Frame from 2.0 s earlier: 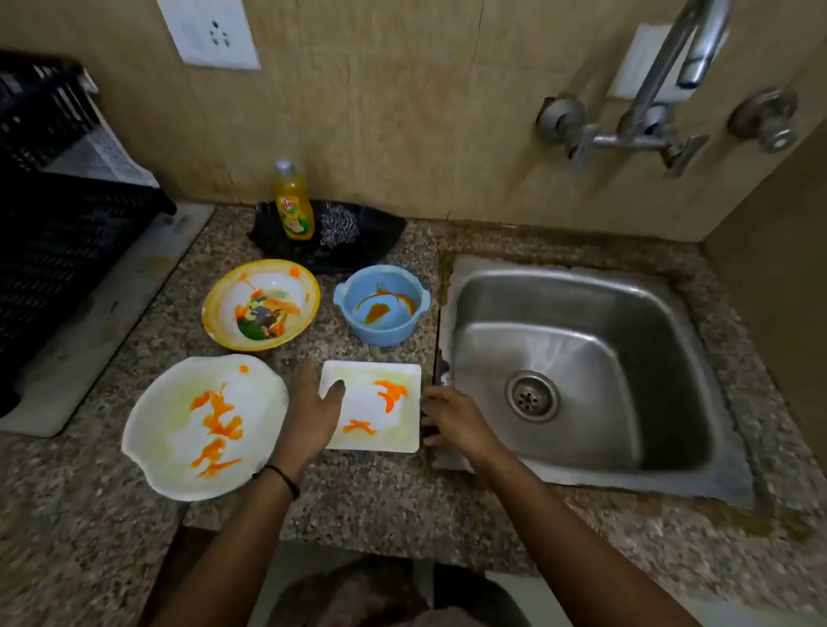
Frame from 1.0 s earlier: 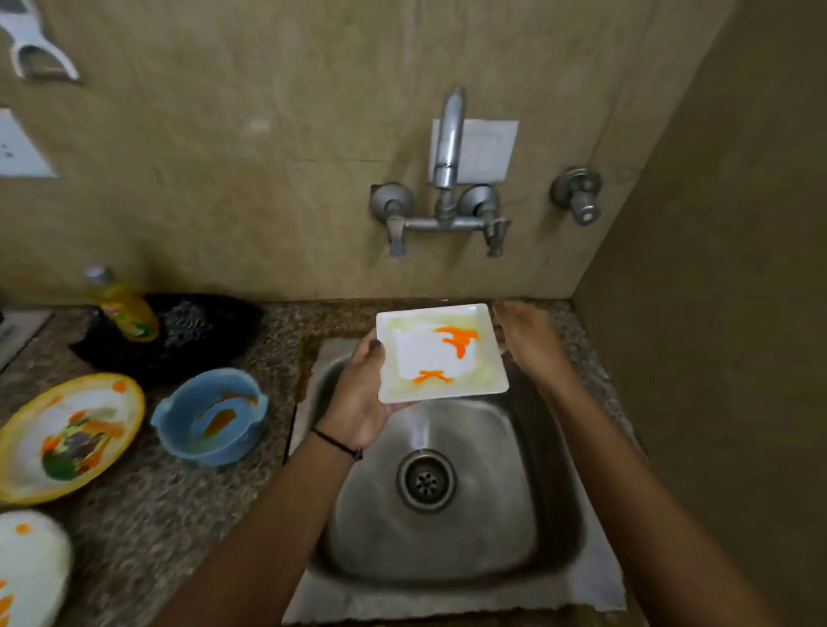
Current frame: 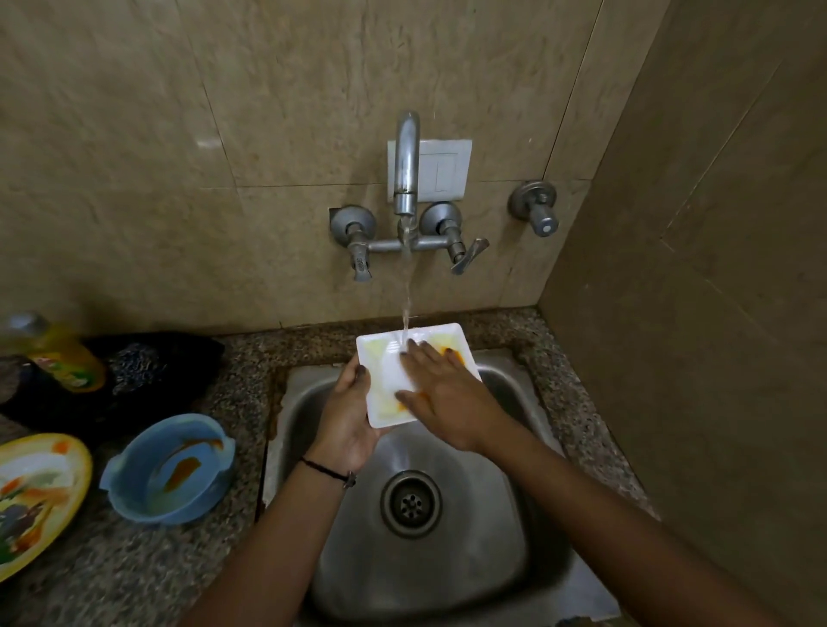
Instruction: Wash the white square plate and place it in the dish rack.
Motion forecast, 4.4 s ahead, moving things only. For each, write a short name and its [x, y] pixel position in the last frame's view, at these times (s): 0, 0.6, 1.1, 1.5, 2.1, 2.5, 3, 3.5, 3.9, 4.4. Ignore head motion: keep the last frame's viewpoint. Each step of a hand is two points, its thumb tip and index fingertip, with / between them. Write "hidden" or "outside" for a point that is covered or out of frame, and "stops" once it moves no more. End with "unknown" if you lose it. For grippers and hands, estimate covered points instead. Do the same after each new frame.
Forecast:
white square plate: [416, 374] [424, 380] [417, 380] [404, 385] [404, 393] [418, 385] [409, 393] [410, 394] [396, 388] [419, 380]
left hand: [370, 365]/[382, 345] [372, 377]/[386, 359] [366, 377]/[380, 360] [358, 382]/[367, 367] [355, 388]/[365, 374] [370, 388]/[380, 376] [359, 389]/[373, 378] [362, 386]/[372, 372] [352, 379]/[351, 355] [365, 378]/[378, 359]
right hand: [403, 385]/[410, 344] [383, 389]/[386, 350] [385, 395]/[379, 357] [401, 428]/[419, 388] [399, 436]/[399, 411] [375, 410]/[371, 374] [411, 440]/[407, 426] [384, 410]/[374, 370] [406, 382]/[409, 343] [388, 395]/[379, 346]

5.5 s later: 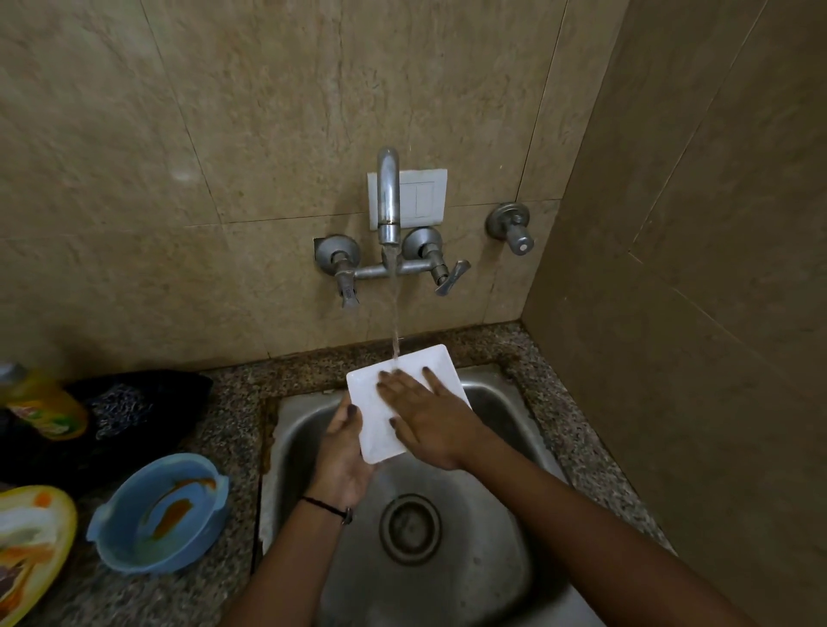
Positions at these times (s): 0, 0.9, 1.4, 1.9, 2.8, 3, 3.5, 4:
white square plate: [408, 402] [392, 403] [400, 399] [401, 403] [408, 365] [403, 375] [402, 394] [403, 417]
left hand: [361, 404]/[373, 387] [350, 403]/[355, 382] [354, 403]/[361, 379] [356, 408]/[375, 401] [364, 373]/[389, 363] [366, 376]/[388, 367] [366, 379]/[387, 370] [388, 416]/[391, 386]
right hand: [395, 418]/[382, 376] [432, 436]/[427, 428] [378, 413]/[375, 368] [437, 392]/[429, 358] [398, 364]/[396, 332] [380, 381]/[375, 354] [391, 362]/[384, 333] [389, 379]/[378, 365]

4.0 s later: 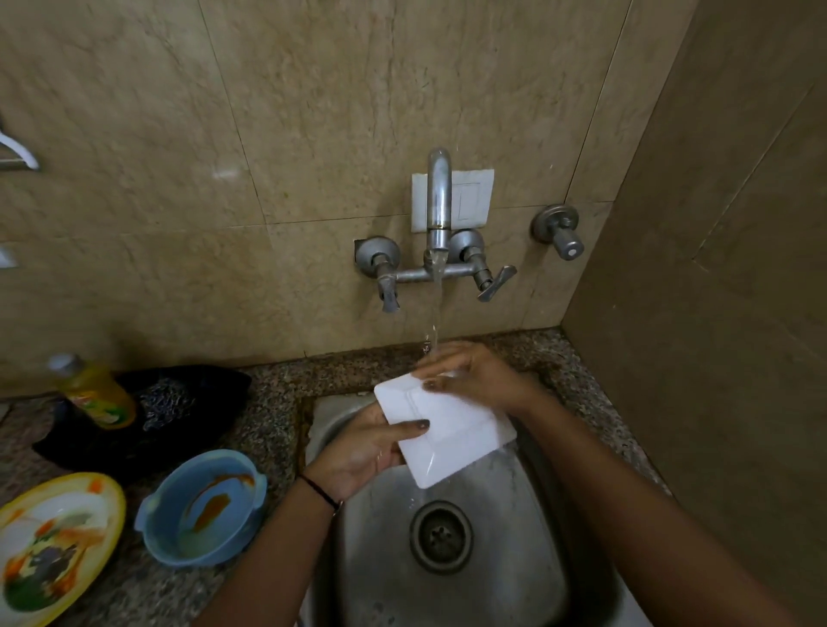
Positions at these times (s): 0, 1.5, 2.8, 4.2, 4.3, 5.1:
white square plate: [443, 425] [430, 424] [441, 408] [443, 414] [443, 410] [437, 396]
left hand: [428, 424]/[431, 393] [426, 435]/[427, 408] [422, 418]/[430, 404] [407, 417]/[426, 404] [407, 414]/[425, 399] [368, 402]/[420, 404]
right hand: [429, 385]/[418, 370] [419, 402]/[400, 376] [424, 396]/[399, 383] [438, 397]/[436, 377] [431, 406]/[431, 382] [471, 358]/[453, 353]

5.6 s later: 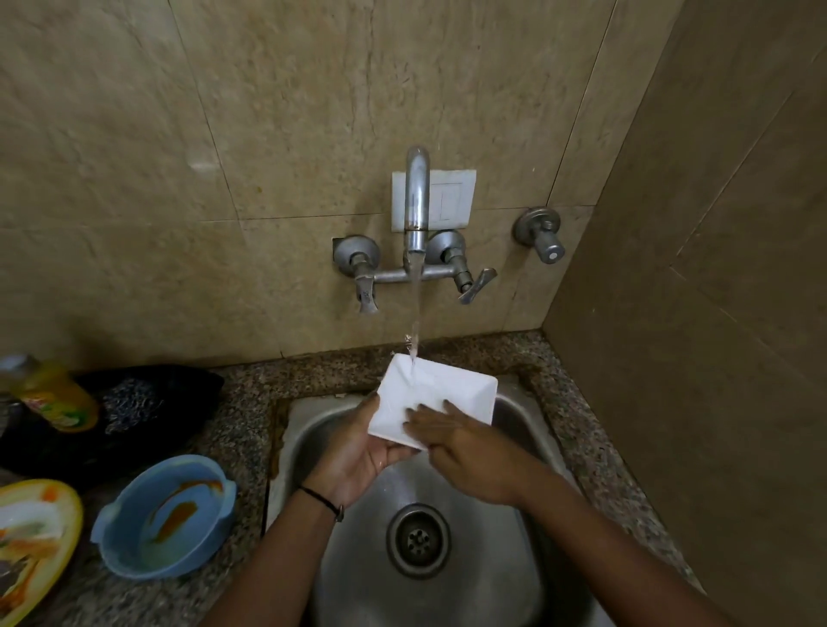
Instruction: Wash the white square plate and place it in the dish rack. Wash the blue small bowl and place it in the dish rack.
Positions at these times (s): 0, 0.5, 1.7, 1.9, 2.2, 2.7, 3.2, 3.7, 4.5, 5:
white square plate: [433, 403] [419, 404] [420, 413] [414, 419] [411, 436] [439, 479] [128, 395] outside outside outside
left hand: [384, 398]/[410, 399] [371, 403]/[385, 386] [397, 426]/[389, 389] [391, 434]/[383, 395] [382, 453]/[382, 415] [403, 482]/[411, 456] [14, 425]/[43, 392] outside outside outside
right hand: [426, 443]/[401, 415] [383, 413]/[383, 358] [472, 286]/[477, 275] [462, 298]/[475, 279] [454, 404]/[457, 388] [459, 451]/[447, 462] [204, 354]/[201, 339] outside outside outside

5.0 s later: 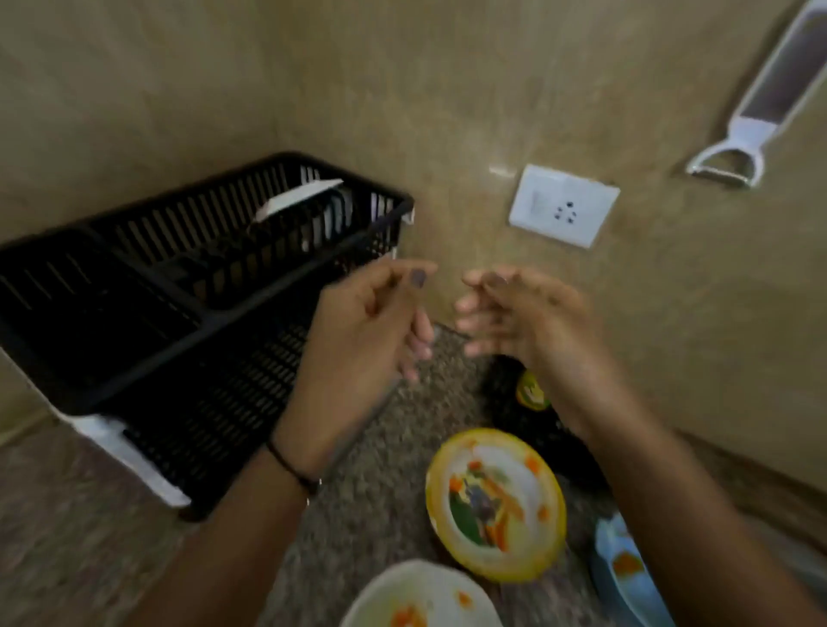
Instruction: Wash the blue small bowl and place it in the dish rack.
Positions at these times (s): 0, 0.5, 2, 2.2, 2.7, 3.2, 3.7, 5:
small blue bowl: [636, 575] [636, 575] outside outside outside outside outside outside
left hand: [414, 271]/[439, 274] [440, 612]/[454, 595] outside outside outside outside outside outside
right hand: [482, 275]/[463, 282] outside outside outside outside outside outside outside

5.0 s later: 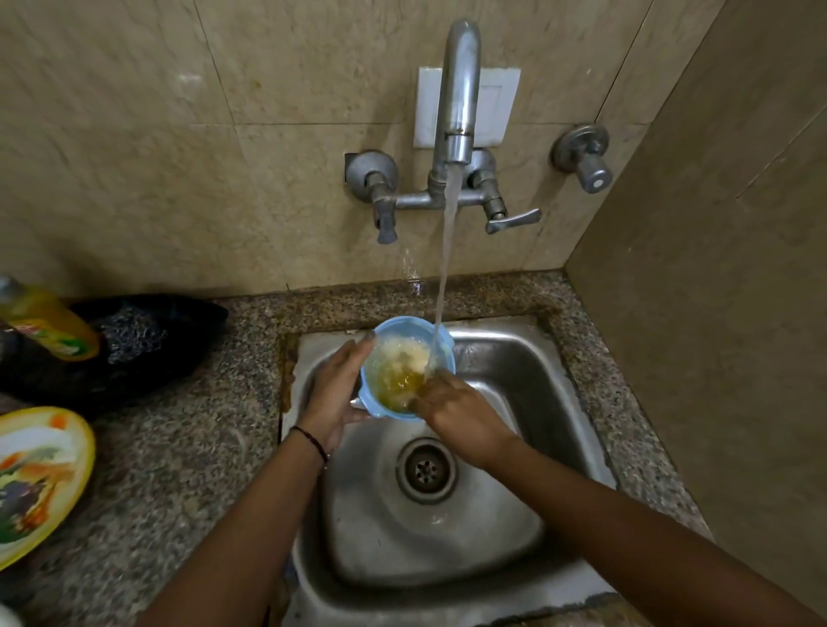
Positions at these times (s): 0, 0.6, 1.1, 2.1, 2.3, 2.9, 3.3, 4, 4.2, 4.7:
small blue bowl: [407, 368] [406, 361] [398, 413] [431, 353] [432, 354] [446, 346] [449, 361] [412, 346] [402, 331] [393, 355]
left hand: [373, 332]/[376, 340] [377, 350]/[386, 355] [375, 360]/[389, 372] [384, 345]/[408, 357] [387, 343]/[426, 354] [404, 321]/[439, 329] [412, 333]/[436, 349] [368, 327]/[390, 335] [361, 317]/[387, 321] [365, 352]/[371, 342]
right hand: [435, 413]/[420, 412] [442, 403]/[429, 387] [429, 403]/[403, 406] [384, 374]/[377, 371] [391, 382]/[381, 364] [394, 371]/[405, 374] [398, 378]/[412, 379] [436, 402]/[419, 384] [434, 374]/[424, 379] [437, 376]/[424, 337]

